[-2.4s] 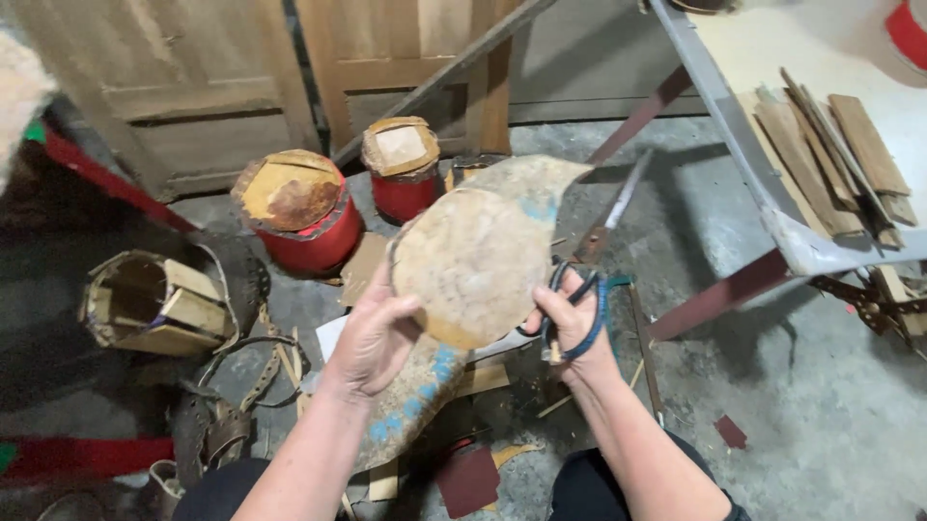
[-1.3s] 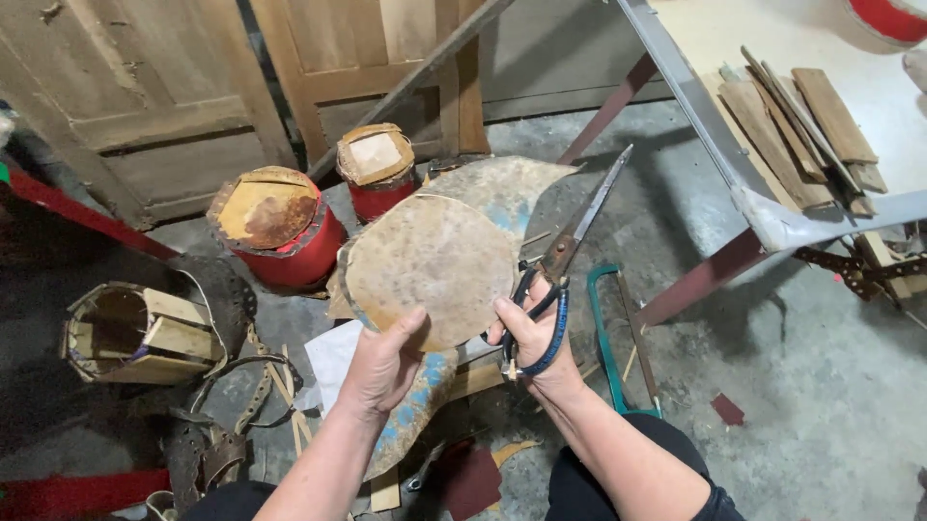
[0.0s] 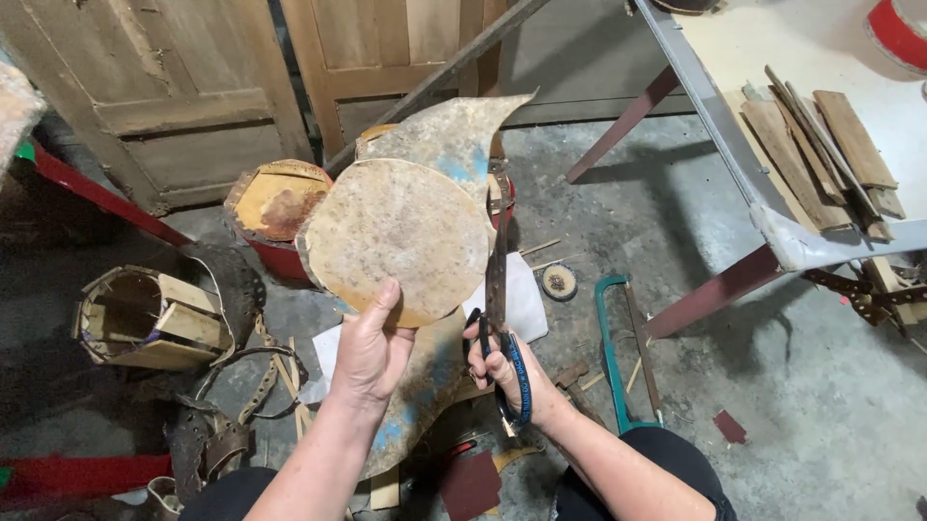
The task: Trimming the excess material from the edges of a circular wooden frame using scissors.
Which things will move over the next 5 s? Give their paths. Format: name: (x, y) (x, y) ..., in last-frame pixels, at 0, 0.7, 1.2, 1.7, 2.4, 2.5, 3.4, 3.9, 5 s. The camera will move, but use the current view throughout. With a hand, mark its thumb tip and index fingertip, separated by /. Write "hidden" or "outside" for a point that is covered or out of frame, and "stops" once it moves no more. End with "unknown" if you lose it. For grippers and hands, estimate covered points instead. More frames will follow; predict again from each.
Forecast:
round hide disc stacked on a blue-marked hide sheet: (401, 243) (402, 246) (396, 242) (392, 236) (409, 247) (409, 247) (377, 256) (412, 269) (428, 275)
large blue-handled scissors: (497, 318) (497, 316) (499, 309) (502, 305) (510, 308) (510, 308) (519, 318) stops
left hand: (391, 289)/(376, 265) (401, 290)/(391, 269) (393, 286)/(387, 267) (389, 280)/(375, 255) (400, 292)/(389, 268) (399, 292)/(388, 267) (357, 297)/(345, 272) (393, 308)/(376, 277) (413, 312)/(403, 284)
right hand: (491, 352)/(465, 335) (470, 347)/(469, 340) (484, 334)/(484, 347) (491, 332)/(490, 339) (497, 310)/(501, 340) (497, 313)/(502, 341) (517, 349)/(508, 334) (512, 351)/(505, 338) (505, 343)/(507, 339)

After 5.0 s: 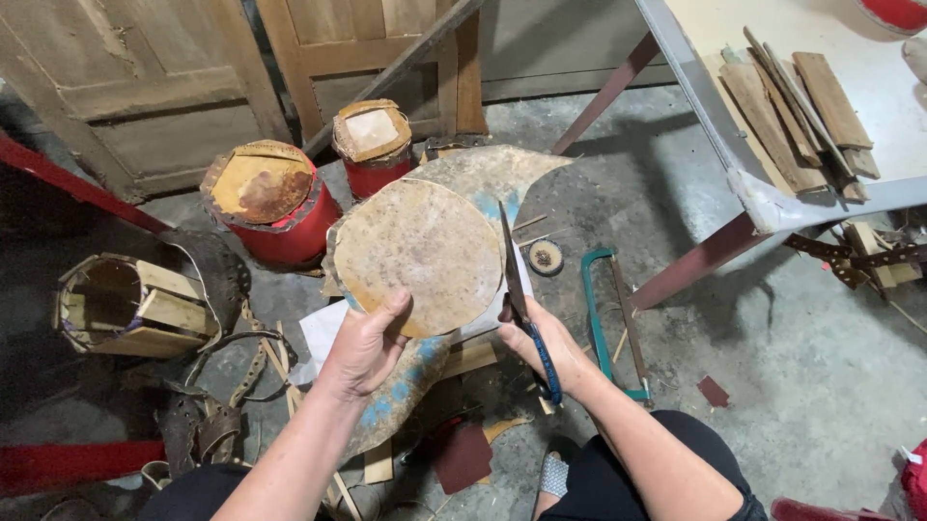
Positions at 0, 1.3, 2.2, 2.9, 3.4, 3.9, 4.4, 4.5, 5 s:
round hide disc stacked on a blue-marked hide sheet: (419, 258) (407, 258) (416, 262) (415, 261) (421, 273) (417, 268) (425, 288) (428, 290) (420, 281)
large blue-handled scissors: (519, 301) (524, 305) (529, 304) (525, 305) (527, 309) stops
left hand: (404, 296)/(393, 268) (396, 298)/(377, 261) (400, 300)/(386, 265) (396, 298)/(381, 260) (398, 307)/(389, 268) (395, 303)/(384, 263) (399, 314)/(394, 272) (399, 317)/(395, 274) (390, 311)/(388, 270)
right hand: (499, 324)/(502, 320) (519, 323)/(511, 326) (520, 320)/(518, 327) (518, 326)/(521, 332) (521, 328)/(514, 332) (522, 327)/(533, 341) (531, 340)/(526, 342) (535, 345)/(525, 346) (522, 335)/(530, 339)

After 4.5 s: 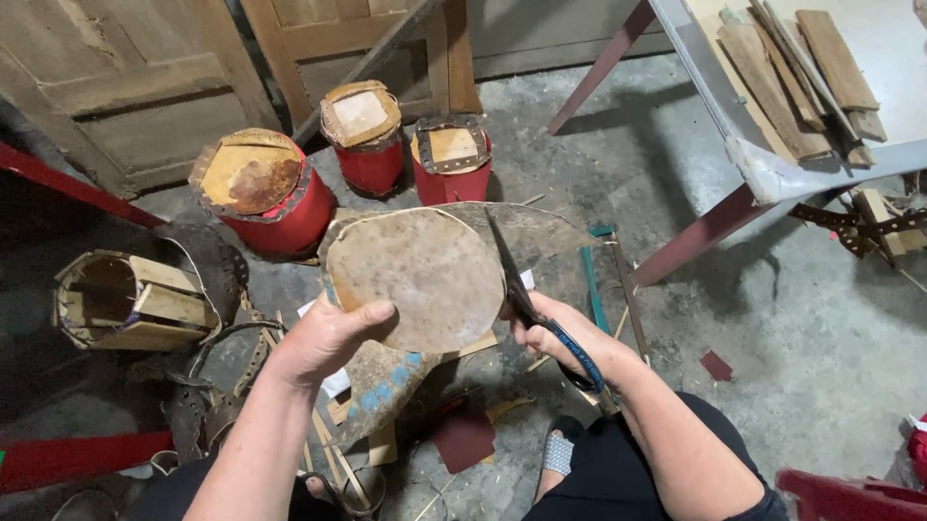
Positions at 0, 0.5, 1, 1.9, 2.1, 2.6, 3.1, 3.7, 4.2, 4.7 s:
round hide disc stacked on a blue-marked hide sheet: (416, 279) (408, 271) (408, 273) (410, 285) (410, 287) (411, 304) (412, 299) (408, 296) (407, 296) (399, 298)
left hand: (388, 308)/(382, 266) (379, 303)/(375, 261) (380, 304)/(377, 259) (377, 313)/(376, 271) (377, 313)/(375, 270) (375, 322)/(379, 286) (381, 317)/(383, 273) (368, 322)/(373, 285) (376, 316)/(379, 279) (367, 319)/(372, 281)
right hand: (525, 328)/(516, 331) (512, 319)/(522, 323) (506, 319)/(513, 317) (510, 319)/(530, 328) (511, 321)/(522, 317) (504, 345)/(517, 319) (510, 352)/(508, 322) (514, 349)/(512, 329) (512, 330)/(527, 330) (520, 329)/(533, 337)

